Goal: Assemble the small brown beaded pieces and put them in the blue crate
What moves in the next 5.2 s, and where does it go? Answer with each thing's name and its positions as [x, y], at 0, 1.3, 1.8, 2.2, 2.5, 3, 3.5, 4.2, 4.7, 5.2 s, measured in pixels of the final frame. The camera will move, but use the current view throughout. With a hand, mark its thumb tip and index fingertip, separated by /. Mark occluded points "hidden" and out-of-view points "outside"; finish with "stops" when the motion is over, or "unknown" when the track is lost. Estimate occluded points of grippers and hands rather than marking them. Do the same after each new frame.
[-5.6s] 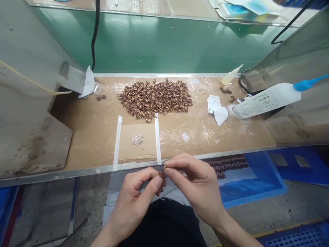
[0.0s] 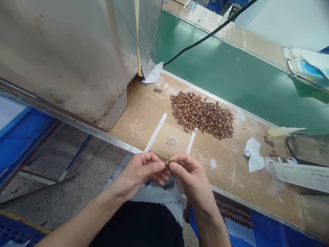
small brown and gold beaded piece: [168, 165] [173, 144] [172, 144] [173, 144] [172, 144] [183, 144] [181, 156] [174, 158] stops
small round brown disc: [165, 167] hidden hidden hidden hidden hidden hidden [168, 158] [168, 159] [170, 160]
left hand: [168, 162]/[162, 169] [150, 140]/[154, 137] [150, 141]/[154, 138] [150, 141]/[154, 137] [152, 143]/[156, 140] [161, 149]/[164, 145] [168, 154]/[168, 155] [167, 154]/[168, 156] [169, 154]/[170, 156] [172, 155]/[171, 156]
right hand: [171, 163]/[171, 162] [178, 144]/[172, 144] [178, 145]/[173, 145] [179, 145]/[174, 145] [179, 145]/[173, 145] [187, 146]/[186, 144] [184, 156]/[186, 153] [178, 157]/[180, 153] [178, 159]/[177, 158] [178, 160]/[177, 160]

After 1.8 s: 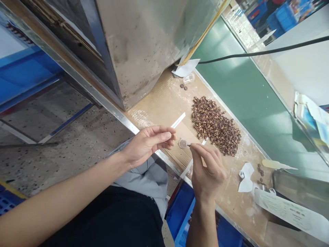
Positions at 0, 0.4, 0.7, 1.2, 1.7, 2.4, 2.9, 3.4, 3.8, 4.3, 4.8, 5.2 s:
small brown and gold beaded piece: [189, 145] [189, 146] [189, 145] [204, 149] [203, 161] [196, 161] [196, 162] [198, 163] [197, 162] [228, 168] [223, 169] [225, 175]
left hand: [174, 135]/[176, 134] [174, 135]/[176, 133] [175, 139]/[177, 136] [185, 148]/[185, 144] [193, 155]/[187, 156] [195, 156]/[189, 157] [198, 156]/[192, 157] [203, 159]/[195, 158] [205, 158]/[196, 159] [176, 146]/[172, 152] [171, 142]/[167, 146] [184, 157]/[180, 162]
right hand: [195, 148]/[190, 146] [195, 148]/[191, 147] [196, 148]/[191, 146] [208, 152]/[208, 151] [206, 162]/[209, 160] [199, 161]/[202, 158] [199, 162]/[200, 162] [198, 164]/[202, 164] [195, 165]/[202, 166] [230, 170]/[228, 168] [227, 173]/[223, 170] [229, 179]/[228, 177]

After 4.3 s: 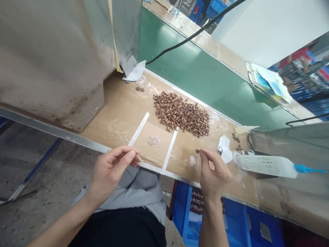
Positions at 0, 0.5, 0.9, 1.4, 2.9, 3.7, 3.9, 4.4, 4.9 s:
small brown and gold beaded piece: [198, 151] [199, 153] [196, 159] [186, 179] [200, 192] [230, 176] [228, 175] [241, 184] [216, 208]
small round brown disc: hidden hidden hidden [180, 178] [197, 191] hidden hidden hidden hidden
left hand: [137, 150]/[138, 157] [136, 148]/[136, 152] [148, 158]/[148, 163] [176, 183]/[177, 194] [182, 187]/[199, 201] [170, 175]/[171, 176] [168, 175]/[169, 176] [166, 177]/[166, 175] [171, 180]/[170, 177]
right hand: [200, 152]/[198, 151] [202, 155]/[200, 153] [200, 161]/[199, 159] [189, 178]/[189, 179] [204, 198]/[221, 201] [234, 179]/[227, 175] [233, 180]/[226, 176] [248, 193]/[243, 188] [208, 204]/[212, 207]

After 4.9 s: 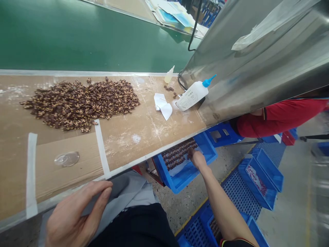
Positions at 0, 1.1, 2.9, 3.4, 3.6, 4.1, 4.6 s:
small brown and gold beaded piece: hidden hidden hidden [139, 115] [143, 113] [110, 154] [50, 203]
small round brown disc: hidden hidden hidden hidden hidden [65, 198] [35, 197]
left hand: [108, 189]/[109, 186] [102, 193]/[106, 192] unknown
right hand: [184, 154]/[188, 153] [193, 145]/[193, 149] [143, 112]/[142, 116] [142, 114]/[138, 117] [144, 113]/[141, 115] [112, 152]/[117, 148] [56, 202]/[57, 202]

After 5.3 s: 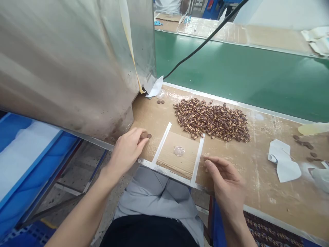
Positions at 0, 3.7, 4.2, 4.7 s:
small round brown disc: [149, 136] hidden hidden [142, 140]
small round brown disc: [144, 134] hidden hidden [119, 172]

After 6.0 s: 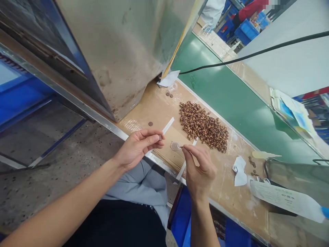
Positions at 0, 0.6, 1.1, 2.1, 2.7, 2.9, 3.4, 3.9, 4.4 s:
small brown and gold beaded piece: [181, 147] [179, 147] [180, 147] [179, 147] [179, 146] [180, 146] [208, 152] [208, 156] [206, 159]
small round brown disc: [160, 137] [159, 138] [159, 138] [159, 138] [159, 140] [160, 139] [176, 151] [185, 157] [187, 161]
left hand: [161, 137]/[162, 135] [160, 137]/[162, 135] [159, 137]/[161, 135] [160, 137]/[162, 136] [161, 140]/[162, 136] [161, 140]/[162, 136] [179, 150]/[178, 148] [188, 157]/[187, 154] [190, 160]/[188, 159]
right hand: [186, 149]/[183, 147] [184, 148]/[181, 147] [184, 148]/[181, 148] [184, 148]/[182, 148] [184, 147]/[181, 146] [186, 148]/[184, 146] [212, 150]/[209, 149] [215, 154]/[207, 152] [213, 157]/[205, 155]

